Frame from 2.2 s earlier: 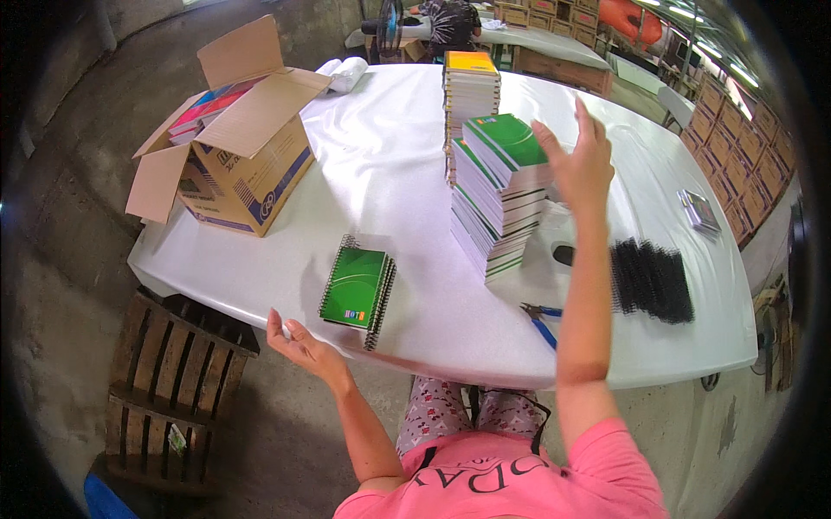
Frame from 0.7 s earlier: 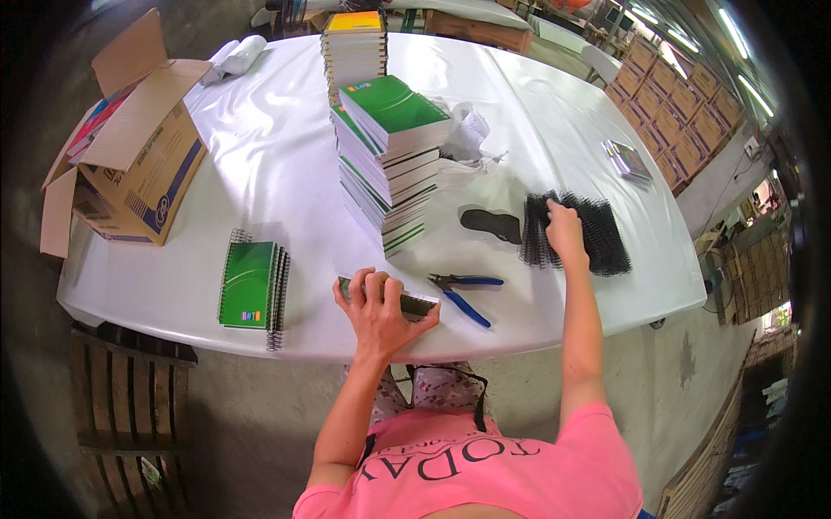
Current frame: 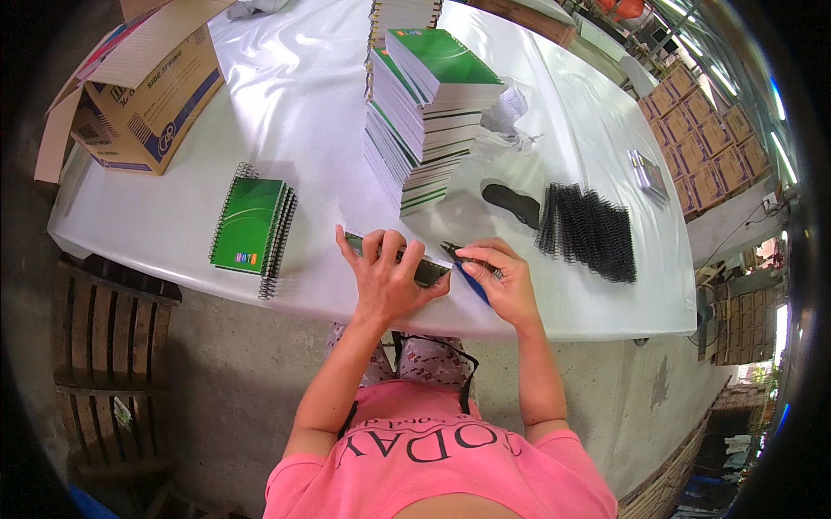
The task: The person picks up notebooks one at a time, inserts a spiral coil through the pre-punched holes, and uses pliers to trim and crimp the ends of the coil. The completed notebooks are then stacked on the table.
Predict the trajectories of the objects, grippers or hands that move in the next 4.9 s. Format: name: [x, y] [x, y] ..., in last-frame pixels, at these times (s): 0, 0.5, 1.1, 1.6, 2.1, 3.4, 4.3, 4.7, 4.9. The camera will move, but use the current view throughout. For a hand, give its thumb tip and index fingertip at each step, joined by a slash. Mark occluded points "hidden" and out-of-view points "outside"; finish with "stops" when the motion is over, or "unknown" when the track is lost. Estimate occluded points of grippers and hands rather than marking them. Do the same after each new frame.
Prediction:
green notebook: [400, 261] [399, 257] [401, 253] [402, 263] [399, 272] [406, 267] [412, 258] [403, 253] [383, 244]
blue-handled pliers: [470, 270] [470, 270] [470, 270] [470, 270] [470, 270] [470, 270] [470, 270] [476, 267] [489, 258]
flat black rubber pad: [512, 204] [512, 204] [512, 204] [512, 204] [520, 232] [473, 261] [439, 207] [494, 204] [494, 204]
black spiral coil: [480, 266] [471, 276] [473, 266] [492, 288] [480, 304] [443, 277] [414, 249] [411, 236] [400, 233]
left hand: [439, 273]/[414, 254] [447, 272]/[417, 250] [442, 265]/[418, 245] [439, 275]/[410, 256] [435, 288]/[400, 264] [433, 281]/[396, 253] [424, 265]/[372, 219] [387, 242]/[376, 233] [389, 248]/[371, 236]
right hand: [469, 262]/[462, 248] [458, 260]/[447, 263] [456, 268]/[454, 247] [473, 254]/[463, 225] [510, 244]/[507, 219] [450, 261]/[434, 247] [446, 219]/[436, 201] [470, 284]/[489, 250] [473, 281]/[493, 246]

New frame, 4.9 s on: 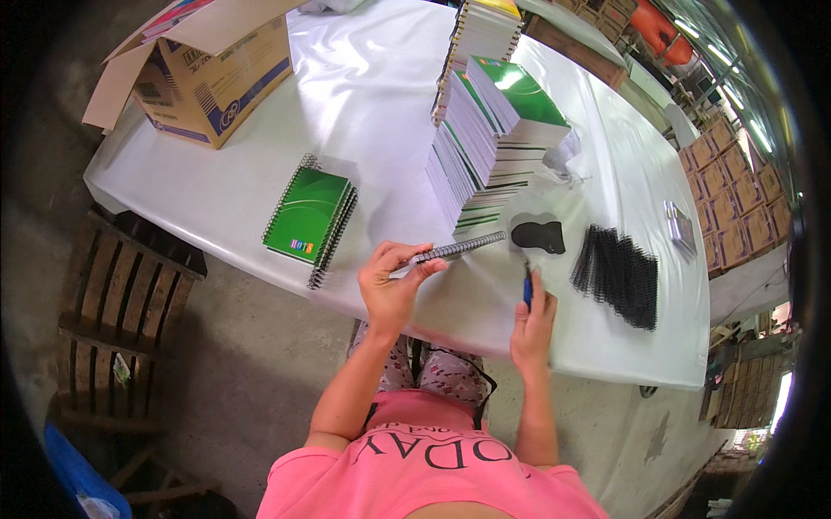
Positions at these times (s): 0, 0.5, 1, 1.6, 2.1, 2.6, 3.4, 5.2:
green notebook: [441, 256] [438, 242] [396, 241] [318, 198] [315, 213] [311, 209] stops
green notebook: [521, 92] [521, 92] [521, 92] [521, 92] [521, 92] [521, 92] [520, 86] [440, 284]
blue-handled pliers: [528, 285] [469, 302] [481, 303] [513, 292] stops
black spiral coil: [458, 248] [457, 238] [414, 222] [360, 214] [339, 233] [334, 239] [332, 231] [332, 231]
left hand: [441, 261]/[426, 247] [430, 273]/[428, 256] [397, 260]/[366, 254] [235, 225]/[210, 198] [264, 229]/[267, 210] [231, 231]/[273, 198] [341, 247]/[326, 225] [483, 296]/[448, 278]
right hand: [510, 305]/[532, 274] [455, 327]/[463, 285] [470, 319]/[484, 283] [322, 180]/[342, 121] [327, 199]/[356, 158] [333, 173]/[333, 163] [542, 101]/[561, 106] [496, 304]/[491, 290]

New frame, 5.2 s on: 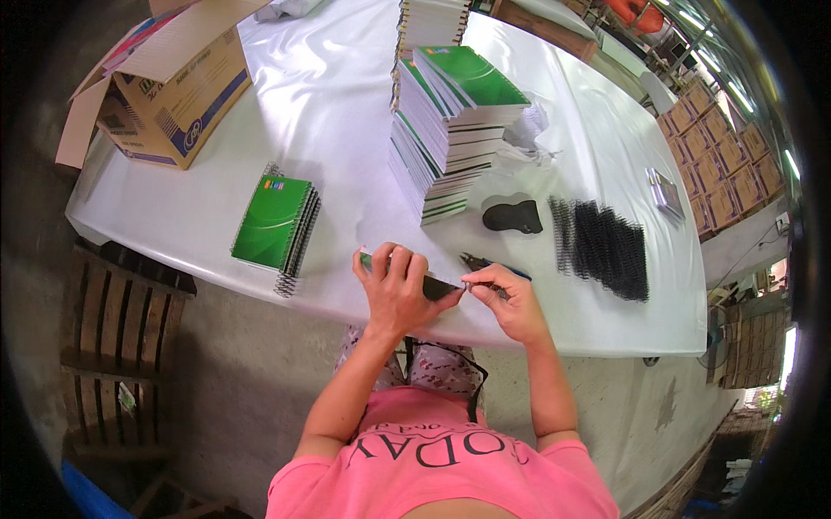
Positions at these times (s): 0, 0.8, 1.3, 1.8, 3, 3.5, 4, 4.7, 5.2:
green notebook: [413, 278] [410, 280] [409, 280] [413, 274] [432, 277] [395, 256] [400, 238] [303, 239] [276, 218]
blue-handled pliers: [488, 269] [488, 269] [488, 269] [488, 269] [488, 269] [472, 297] [427, 307] [494, 272] [494, 272]
flat black rubber pad: [512, 217] [508, 211] [505, 301] [454, 263] [518, 220] stops
black spiral coil: [488, 289] [493, 310] [494, 317] [468, 298] [437, 264] [409, 242] [412, 240] [292, 207] [254, 197]
left hand: [458, 286]/[419, 271] [450, 296]/[419, 275] [449, 299]/[417, 276] [440, 290]/[406, 265] [417, 263]/[389, 250] [399, 267]/[384, 259] [397, 273]/[392, 265] [262, 259]/[241, 250] [239, 235]/[233, 230]
right hand: [472, 293]/[465, 278] [521, 222]/[515, 204] [484, 280]/[476, 276] [467, 274]/[446, 263] [518, 234]/[524, 203] [464, 306]/[472, 268] [420, 324]/[420, 285] [439, 259]/[453, 217] [297, 179]/[293, 165]

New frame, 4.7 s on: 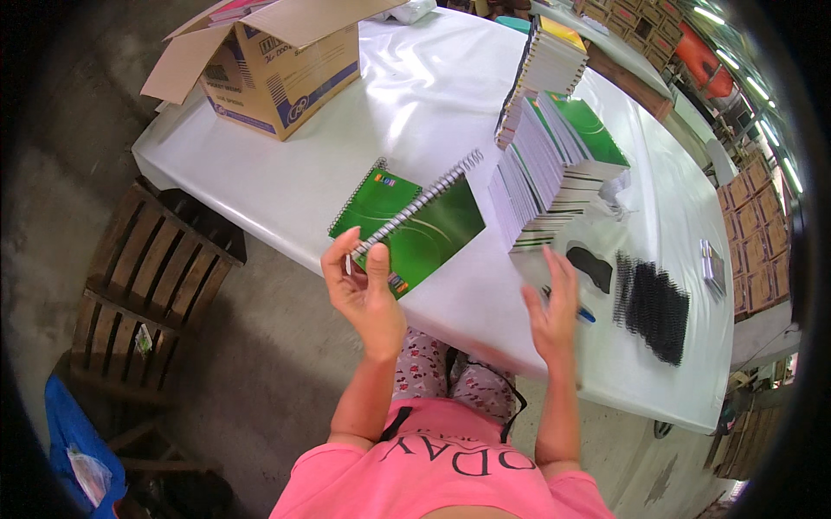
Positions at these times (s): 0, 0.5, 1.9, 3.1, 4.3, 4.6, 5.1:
green notebook: [422, 236] [382, 209] stops
green notebook: [588, 130] [588, 130] [501, 287] [498, 292] [498, 295] [500, 299] [510, 309]
flat black rubber pad: [590, 267] [590, 267] [590, 267] [590, 267] [590, 267] [591, 270] [562, 308]
black spiral coil: [418, 204] [363, 184] [360, 193] stops
black spiral coil: hidden hidden hidden [564, 317] [563, 338] [559, 340] [550, 325]
left hand: [376, 244]/[355, 230] [341, 216]/[333, 209] [531, 318]/[515, 278] [535, 311]/[514, 286] [529, 316]/[511, 287] [531, 320]/[509, 288] [532, 323]/[511, 289]
right hand: [524, 286]/[544, 251] [410, 179]/[407, 164] [616, 277]/[629, 265] [552, 318]/[550, 303] [577, 297]/[571, 275] [595, 290]/[589, 269] [564, 304]/[555, 288]

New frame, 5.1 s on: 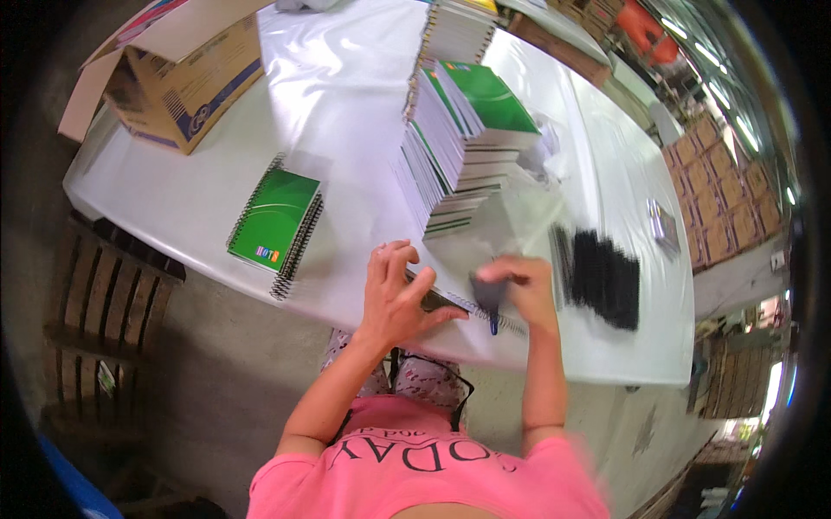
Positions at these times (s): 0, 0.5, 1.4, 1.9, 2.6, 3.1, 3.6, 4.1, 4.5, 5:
green notebook: [434, 298] [438, 286] [438, 281] [431, 294] [434, 298] [442, 301] [436, 299] [432, 276] [426, 273] [397, 269]
blue-handled pliers: [493, 311] [493, 311] [493, 311] [493, 311] [493, 311] [493, 311] [493, 311] [515, 292] [556, 340] [427, 336]
flat black rubber pad: [490, 292] [508, 307] [461, 316] [476, 284] [470, 280] [428, 286] [518, 245] stops
black spiral coil: [478, 311] [476, 304] [484, 277] [472, 308] [445, 295] [458, 305] [441, 287] [438, 257] [437, 260] [410, 258]
left hand: [458, 312]/[428, 279] [464, 310]/[430, 269] [446, 286]/[427, 262] [440, 307]/[425, 279] [441, 307]/[402, 253] [443, 306]/[402, 253] [422, 286]/[412, 270] [414, 276]/[397, 273] [409, 279]/[398, 262] [401, 279]/[380, 280]
right hand: [492, 287]/[478, 272] [485, 285]/[472, 270] [456, 335]/[476, 317] [475, 299]/[464, 284] [453, 287]/[445, 274] [441, 273]/[431, 253] [503, 284]/[534, 256] [513, 304]/[549, 275] [522, 349]/[554, 311] [434, 346]/[429, 303]

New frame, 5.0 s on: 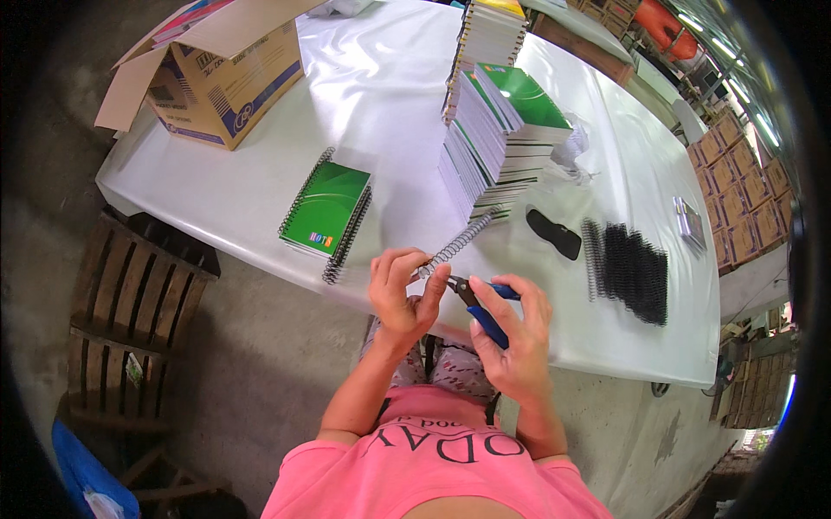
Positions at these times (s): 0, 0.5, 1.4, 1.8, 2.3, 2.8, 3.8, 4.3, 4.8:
green notebook: [444, 254] [443, 253] [442, 248] [397, 249] [344, 204] [331, 206] stops
green notebook: [525, 97] [525, 97] [525, 97] [525, 97] [525, 97] [525, 97] [458, 251] [449, 269] [453, 270]
blue-handled pliers: [482, 302] [475, 307] [477, 324] [515, 293] [534, 294] stops
black spiral coil: [456, 245] [451, 254] [459, 250] [399, 228] [379, 198] [355, 226] stops
black spiral coil: hidden hidden hidden hidden hidden hidden [612, 257] [589, 245] [531, 281]
left hand: [448, 264]/[428, 265] [445, 274]/[427, 273] [449, 279]/[437, 273] [366, 254]/[338, 239] [271, 209]/[248, 193] [264, 215]/[299, 201] [494, 284]/[493, 244] [486, 286]/[467, 264] [490, 288]/[474, 267]
right hand: [478, 327]/[476, 283] [473, 329]/[470, 284] [466, 344]/[465, 303] [503, 308]/[517, 277] [354, 195]/[364, 139] [342, 206]/[371, 165] [484, 266]/[489, 243] [582, 248]/[590, 243] [517, 285]/[512, 272]

